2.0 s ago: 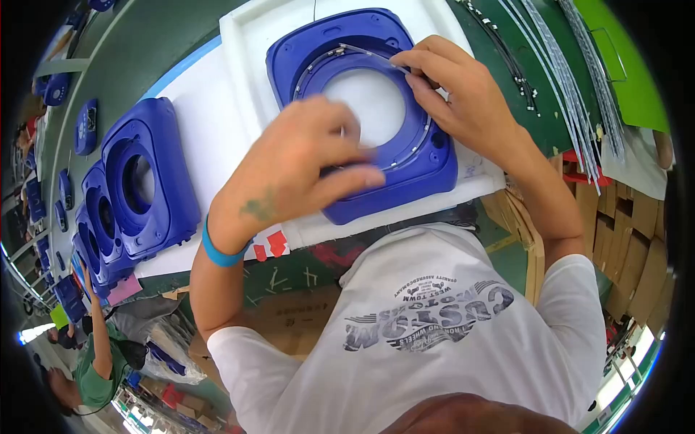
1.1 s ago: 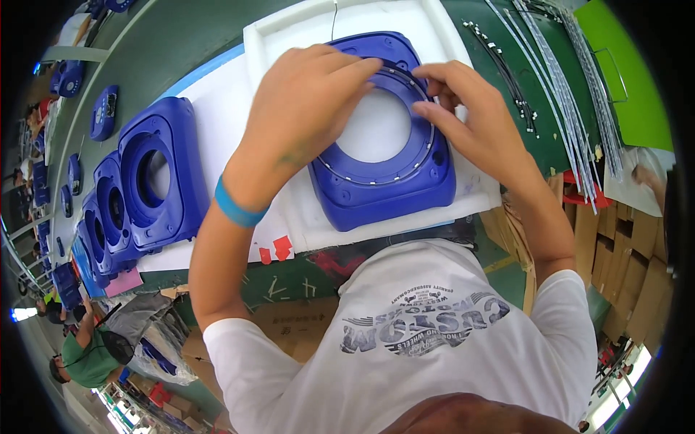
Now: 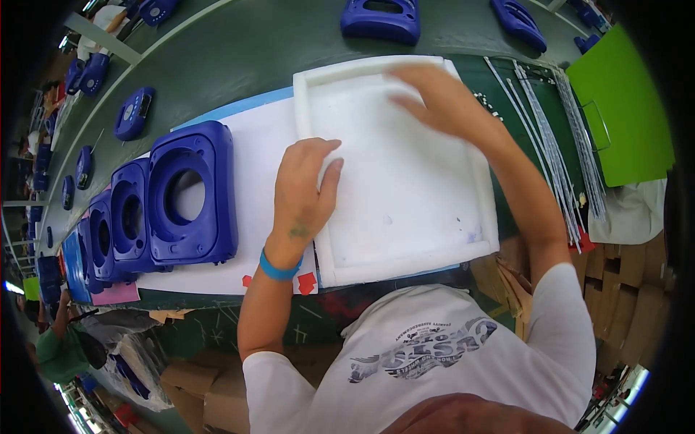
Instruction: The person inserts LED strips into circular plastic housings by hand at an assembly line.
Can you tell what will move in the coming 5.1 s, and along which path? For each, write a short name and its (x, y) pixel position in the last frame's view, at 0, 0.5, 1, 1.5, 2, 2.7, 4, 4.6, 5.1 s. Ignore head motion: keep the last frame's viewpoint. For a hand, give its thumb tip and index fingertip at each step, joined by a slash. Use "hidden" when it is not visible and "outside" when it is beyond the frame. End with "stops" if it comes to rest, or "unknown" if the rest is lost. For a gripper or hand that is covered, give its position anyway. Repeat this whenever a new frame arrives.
blue plastic housing: (192, 194) (189, 189) (249, 83) (401, 171) (399, 180) stops
LED strip with black wire: hidden hidden hidden hidden hidden (523, 119) (326, 233) (325, 242) (323, 257)
left hand: (339, 166)/(336, 147) (240, 202)/(201, 176) (238, 176)/(253, 127) (360, 193)/(385, 186) (357, 179)/(377, 171) (357, 182)/(378, 173) (347, 115)/(350, 105) (345, 116)/(349, 106) (343, 146)/(351, 127)
right hand: (397, 102)/(391, 79) (426, 186)/(424, 177) (470, 140)/(465, 132) (469, 136)/(464, 124) (536, 91)/(539, 91) (490, 75)/(492, 75) (444, 168)/(442, 163) (410, 140)/(405, 133) (398, 132)/(394, 131)

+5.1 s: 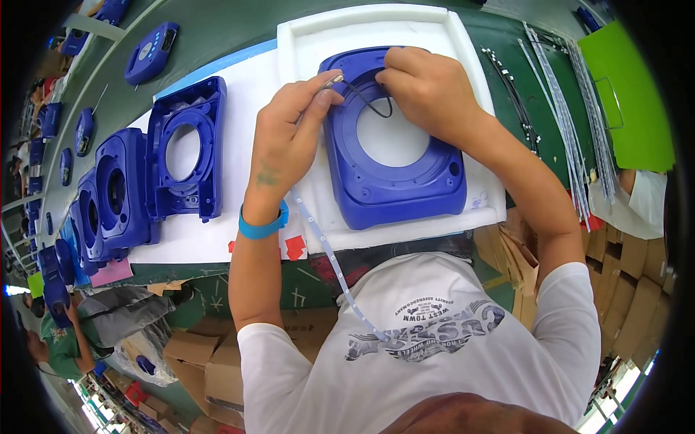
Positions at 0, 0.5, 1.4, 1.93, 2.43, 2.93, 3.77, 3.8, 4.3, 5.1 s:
LED strip with black wire: (309, 220) (308, 217) (316, 214) (317, 203) (346, 225) (389, 172) (387, 183) (388, 185) (404, 185) (391, 187)
left hand: (328, 96)/(338, 75) (331, 95)/(342, 73) (369, 103)/(370, 82) (365, 84)/(374, 80) (358, 85)/(367, 80) (368, 89)/(371, 81) (387, 93)/(388, 55) (386, 99)/(389, 65) (389, 196)/(381, 188) (392, 90)/(406, 77)
right hand: (392, 82)/(388, 80) (357, 46)/(377, 54) (373, 8)/(373, 11) (376, 300)/(338, 299) (464, 248)/(455, 256) (489, 91)/(468, 79) (453, 97)/(439, 66) (452, 98)/(438, 67) (443, 113)/(431, 89) (447, 116)/(432, 97)

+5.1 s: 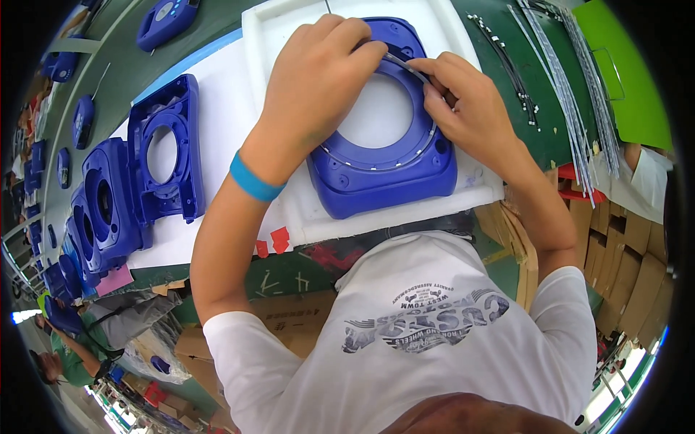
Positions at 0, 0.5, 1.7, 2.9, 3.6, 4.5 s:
blue plastic housing: (378, 117) (378, 117) outside hidden outside outside
blue plastic housing: (166, 151) (166, 151) (166, 151) (168, 92) (376, 39) (375, 121)
left hand: (367, 64)/(379, 48) (376, 52)/(394, 31) (270, 85)/(261, 50) (185, 143)/(193, 83) (391, 164)/(444, 107) (368, 127)/(370, 118)
right hand: (431, 88)/(412, 68) (431, 94)/(414, 49) outside (399, 100)/(391, 39) (472, 109)/(445, 80) (530, 51)/(533, 51)

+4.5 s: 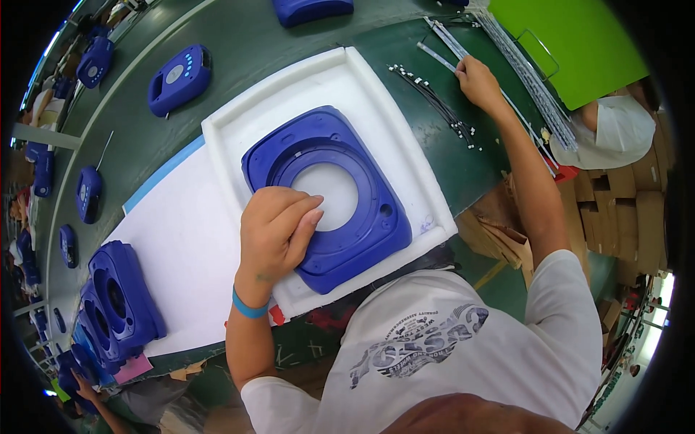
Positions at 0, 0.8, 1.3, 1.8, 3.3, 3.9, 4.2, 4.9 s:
LED strip with black wire: (494, 95) (342, 233) (233, 308) (260, 314) (265, 305) (276, 305) (276, 287) (343, 234)
left hand: (318, 211)/(318, 203) (257, 176)/(260, 126) (219, 195)/(227, 177) (255, 188)/(266, 171) (270, 194)/(265, 170) (283, 178)/(286, 168) (274, 170)/(278, 162) (285, 167)/(285, 158)
right hand: (458, 72)/(461, 71) (343, 219)/(329, 203) (339, 189)/(329, 181) (319, 151)/(314, 146) (239, 135)/(274, 133) (306, 156)/(302, 133) (329, 355)/(315, 352) (403, 168)/(375, 147)

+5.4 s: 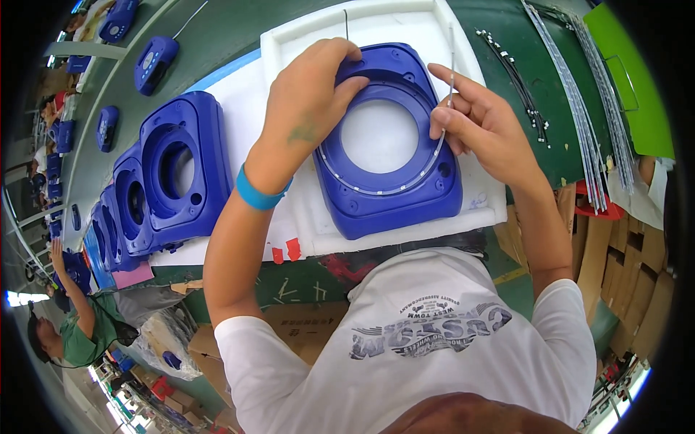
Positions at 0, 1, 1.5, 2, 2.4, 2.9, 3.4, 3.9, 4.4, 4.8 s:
blue plastic housing: (383, 140) (383, 140) (383, 140) (383, 140) (383, 140) outside outside outside stops
LED strip with black wire: (380, 193) (382, 193) (383, 193) (383, 193) (378, 191) outside outside hidden hidden hidden
left hand: (361, 78)/(355, 58) (371, 92)/(384, 75) (389, 99)/(385, 102) (388, 70)/(406, 45) (323, 91)/(310, 56) (294, 91)/(293, 71) (299, 92)/(302, 78) (305, 87)/(308, 76) (249, 126)/(234, 107) (235, 164)/(210, 175)
right hand: (438, 110)/(425, 73) (434, 121)/(415, 96) (435, 124)/(421, 79) (434, 123)/(421, 80) (423, 193)/(423, 133) (417, 23)/outside outside (320, 5)/outside (389, 80)/(382, 71) (391, 84)/(383, 75)

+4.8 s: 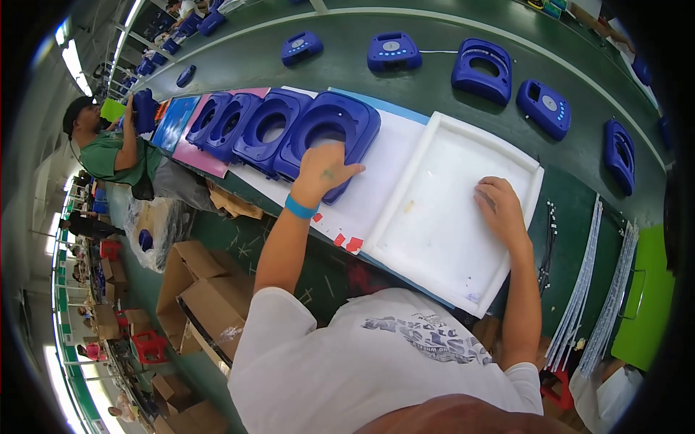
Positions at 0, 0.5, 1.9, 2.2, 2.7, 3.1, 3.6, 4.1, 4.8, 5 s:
blue plastic housing: (329, 139) (331, 120) (462, 216) stops
LED strip with black wire: hidden hidden hidden (585, 285) (600, 289) (538, 267) (399, 209) (377, 225) (373, 234) (373, 237)
left hand: (361, 169)/(339, 159) (373, 142)/(349, 135) (460, 237)/(474, 217) (456, 215)/(458, 212) (458, 216)/(459, 213) (461, 202)/(472, 188) (475, 166)/(489, 160) (446, 173)/(458, 166) (447, 182)/(460, 176) (447, 186)/(461, 179)
right hand: (480, 200)/(480, 192) (486, 198)/(487, 183) (594, 247)/(597, 251) (596, 248)/(598, 252) (608, 254)/(609, 255) (535, 253)/(538, 246) (488, 187)/(496, 172) (480, 195)/(479, 188) (482, 189)/(480, 182) (479, 197)/(476, 191)

